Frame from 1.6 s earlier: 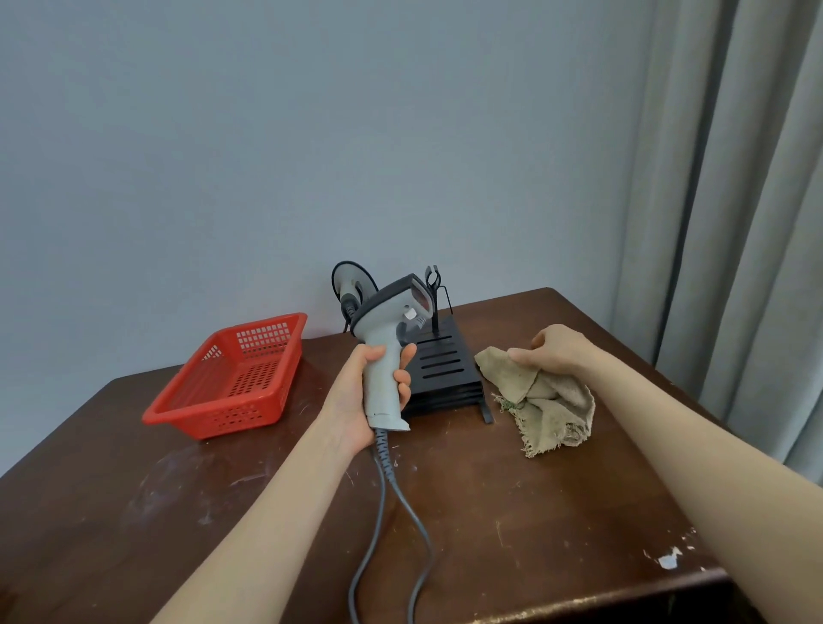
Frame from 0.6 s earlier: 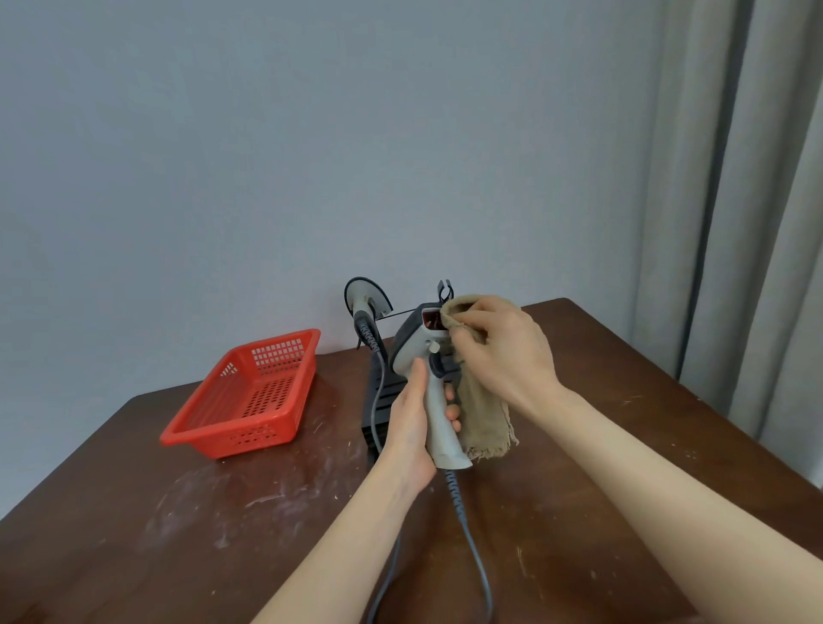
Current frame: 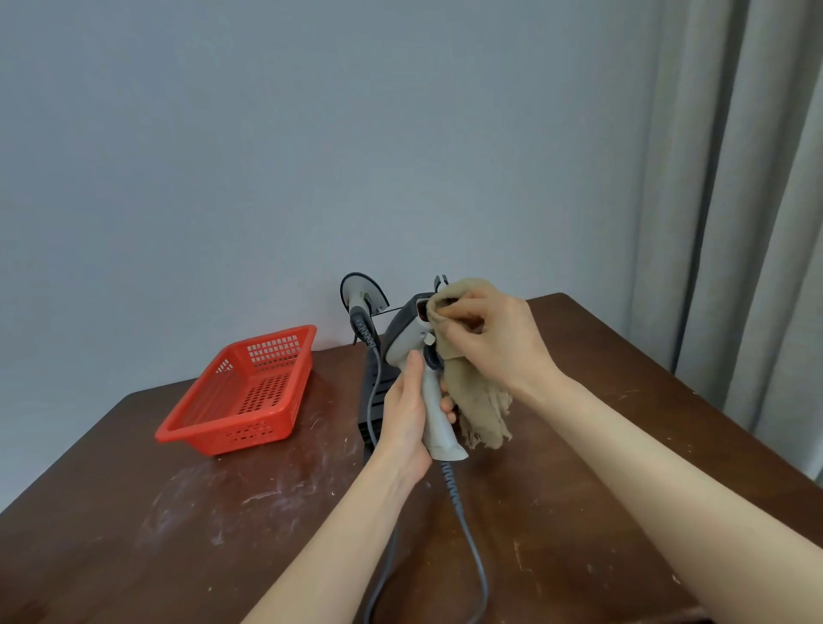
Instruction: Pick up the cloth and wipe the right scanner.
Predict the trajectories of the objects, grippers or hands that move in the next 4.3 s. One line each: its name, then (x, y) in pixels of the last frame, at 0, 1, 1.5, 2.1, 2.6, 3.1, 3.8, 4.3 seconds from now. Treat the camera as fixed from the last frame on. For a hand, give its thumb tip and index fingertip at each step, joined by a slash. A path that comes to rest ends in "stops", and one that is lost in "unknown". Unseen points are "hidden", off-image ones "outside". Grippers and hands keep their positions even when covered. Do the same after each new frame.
beige frayed cloth: (472, 380) (517, 375) (539, 377) (476, 373) (488, 373) (493, 365) (544, 371) (470, 374)
right hand: (439, 316)/(429, 314) (504, 306)/(503, 318) (503, 307)/(517, 329) (430, 309)/(436, 325) (435, 324)/(448, 323) (457, 313)/(453, 313) (527, 302)/(554, 316) (427, 313)/(440, 323)

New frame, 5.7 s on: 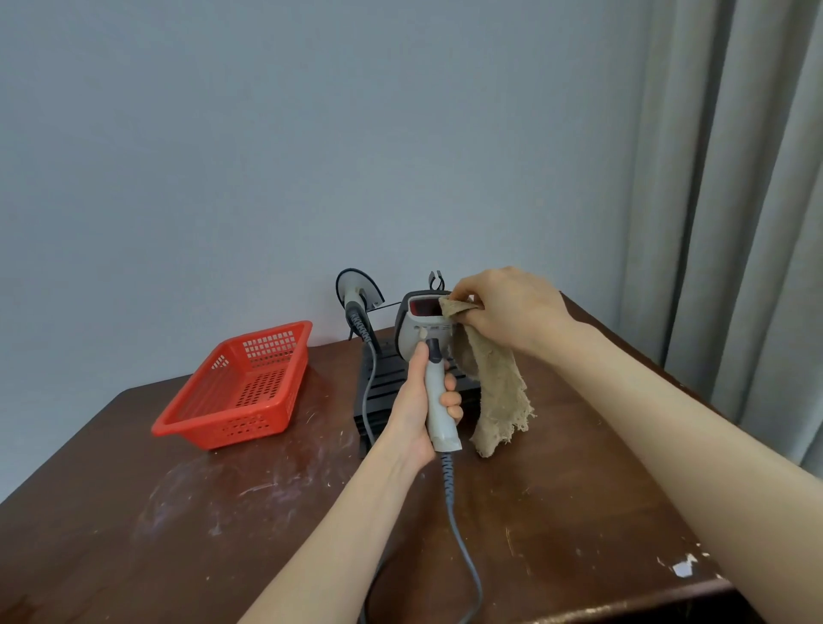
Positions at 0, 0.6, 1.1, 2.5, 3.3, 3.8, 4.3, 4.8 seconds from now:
beige frayed cloth: (494, 377) (513, 371) (467, 377) (485, 389) (487, 380) (483, 377) (498, 383) (516, 379)
grey corded barcode scanner: (430, 358) (425, 358) (424, 359) (430, 359) (435, 361) (434, 359) (438, 351) (421, 332)
left hand: (430, 342)/(454, 367) (422, 343)/(446, 366) (431, 340)/(458, 365) (437, 343)/(454, 372) (447, 344)/(463, 369) (442, 343)/(461, 367) (447, 338)/(460, 364) (430, 321)/(442, 345)
right hand: (452, 302)/(443, 295) (485, 282)/(509, 308) (420, 312)/(417, 318) (460, 316)/(440, 305) (441, 278)/(431, 281) (439, 294)/(440, 302) (457, 292)/(460, 299) (533, 296)/(516, 292)

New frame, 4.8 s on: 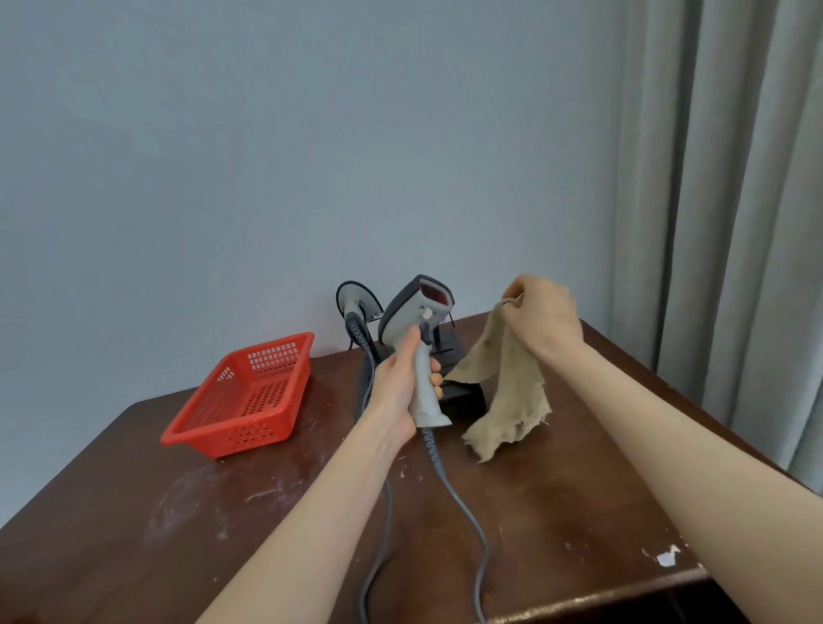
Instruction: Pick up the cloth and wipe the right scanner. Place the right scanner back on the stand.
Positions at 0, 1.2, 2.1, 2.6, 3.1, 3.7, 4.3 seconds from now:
beige frayed cloth: (509, 383) (528, 408) stops
grey corded barcode scanner: (415, 340) (426, 257) (419, 269) (417, 277) (416, 283) (417, 287) (422, 287)
left hand: (424, 328)/(436, 351) (406, 293)/(398, 282) (438, 325)/(422, 333) (434, 329)/(424, 333) (434, 329)/(424, 335) (431, 331)/(423, 334) (427, 328)/(411, 316)
right hand: (521, 302)/(506, 299) (427, 270)/(429, 289) (418, 282)/(427, 297) (415, 285)/(422, 288) (413, 288)/(423, 293) (414, 296)/(423, 298) (412, 295)/(425, 299)

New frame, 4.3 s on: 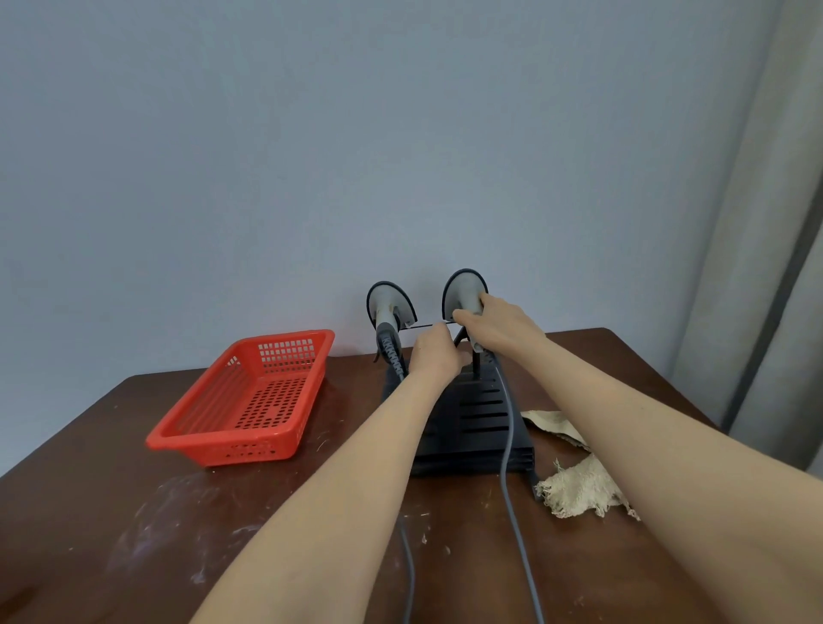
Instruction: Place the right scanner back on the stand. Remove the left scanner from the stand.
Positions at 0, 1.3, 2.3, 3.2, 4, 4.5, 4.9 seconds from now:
grey corded barcode scanner: (388, 315) (388, 315) (388, 315) (385, 310) (394, 311) (390, 289) (391, 271)
left hand: (469, 352)/(449, 334) (443, 336)/(455, 326) (354, 309)/(354, 278) (414, 363)/(391, 347) unknown
right hand: (458, 313)/(471, 319) (453, 335)/(468, 310) (444, 302)/(463, 259) (378, 323)/(394, 322) (384, 328)/(413, 306) (377, 306)/(403, 280) (382, 287)/(404, 265)

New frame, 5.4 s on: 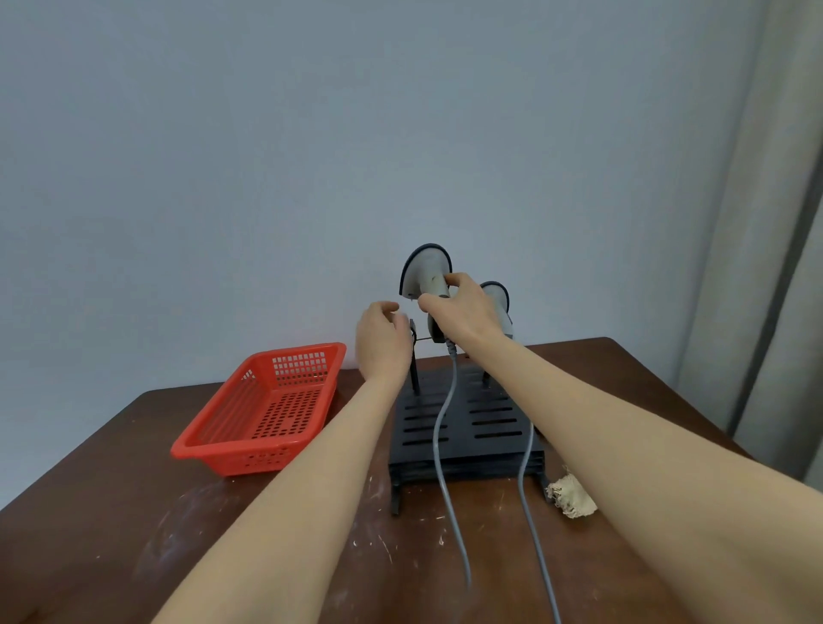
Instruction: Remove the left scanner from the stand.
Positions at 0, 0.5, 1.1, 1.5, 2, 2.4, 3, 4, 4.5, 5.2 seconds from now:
grey corded barcode scanner: (498, 308) (504, 314) (494, 313) (472, 313) (477, 314) (486, 312) (472, 314) (478, 313) (486, 313) (485, 314)
grey corded barcode scanner: (431, 283) (431, 298) (425, 299) (422, 302) (421, 303) (421, 304) (423, 305) (417, 303) (419, 304) (425, 304)
left hand: (395, 313)/(397, 306) (462, 306)/(461, 309) (456, 306)/(455, 311) (454, 309)/(457, 317) (453, 309)/(453, 316) (451, 310)/(450, 317) (455, 314)/(456, 321) (449, 311)/(449, 317) (451, 312)/(451, 318) (457, 315)/(456, 319)
right hand: (423, 299)/(439, 277) (508, 278)/(515, 279) (494, 329)/(504, 308) (467, 328)/(469, 322) (464, 335)/(484, 325) (475, 335)/(492, 321) (467, 337)/(472, 320) (461, 343)/(483, 308) (478, 344)/(491, 323) (482, 339)/(491, 333)

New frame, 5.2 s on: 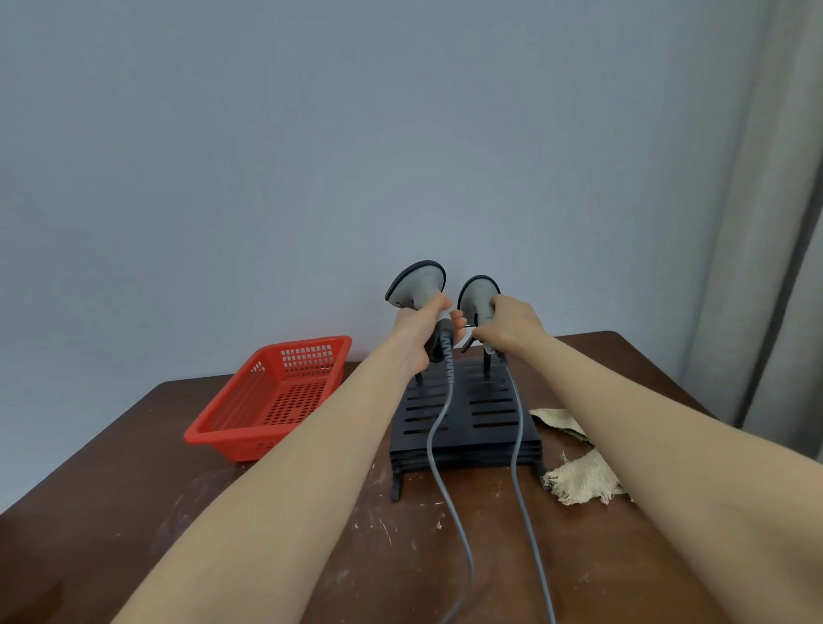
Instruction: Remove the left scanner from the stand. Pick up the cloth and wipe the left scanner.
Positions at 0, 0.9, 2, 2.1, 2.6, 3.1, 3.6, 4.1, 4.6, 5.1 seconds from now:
grey corded barcode scanner: (482, 306) (470, 309) (462, 314) (464, 322) stops
grey corded barcode scanner: (424, 297) (421, 298) (406, 295) (402, 299) (404, 370) (432, 400) (419, 446) (404, 466) stops
left hand: (456, 308)/(456, 312) (451, 307)/(452, 313) (438, 306)/(439, 311) (434, 310)/(437, 318) (451, 393)/(439, 386) (335, 421)/(354, 474) (261, 401)/(317, 398) (222, 401)/(296, 402) (217, 403)/(291, 404) (227, 399)/(298, 404)
right hand: (481, 331)/(490, 325) (464, 328)/(472, 317) (455, 276)/(468, 270) (432, 281)/(451, 282) (379, 355)/(388, 390) (399, 384)/(388, 405) (374, 435)/(373, 459) (356, 460)/(370, 479) (346, 468)/(367, 487) (349, 468)/(370, 486)

